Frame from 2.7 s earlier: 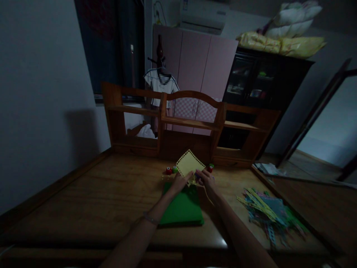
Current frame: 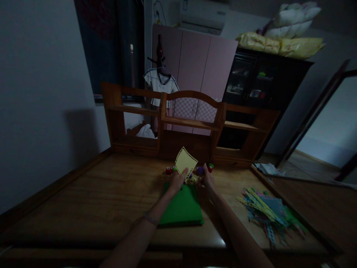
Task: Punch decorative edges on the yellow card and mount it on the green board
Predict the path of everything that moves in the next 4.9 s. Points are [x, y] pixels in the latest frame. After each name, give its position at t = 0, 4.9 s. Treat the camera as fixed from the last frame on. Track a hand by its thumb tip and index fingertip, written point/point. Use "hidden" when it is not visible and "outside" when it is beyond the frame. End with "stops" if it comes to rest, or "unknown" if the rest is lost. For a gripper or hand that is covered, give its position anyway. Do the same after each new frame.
right hand: [205, 166]/[197, 173] [198, 170]/[196, 174]

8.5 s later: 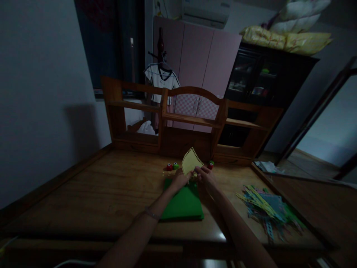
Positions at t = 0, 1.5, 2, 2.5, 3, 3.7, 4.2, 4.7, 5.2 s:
purple craft punch: [198, 173] [198, 173] [198, 168] [201, 169] [200, 168] [199, 168] [206, 171] [211, 170] [209, 170]
left hand: [192, 171]/[193, 168] [192, 169]/[192, 165] [189, 167]/[189, 164] [187, 166]/[187, 163] [187, 165]/[187, 163] [187, 166]/[188, 172] [192, 167]/[193, 169] [189, 166]/[189, 167] [188, 167]/[188, 166]
right hand: [197, 167]/[196, 170] [197, 168]/[196, 172] [202, 164]/[199, 170] [206, 163]/[199, 170] [204, 164]/[199, 169] [200, 169]/[199, 167] [198, 168]/[198, 169] [203, 166]/[204, 168] [203, 167]/[201, 170]

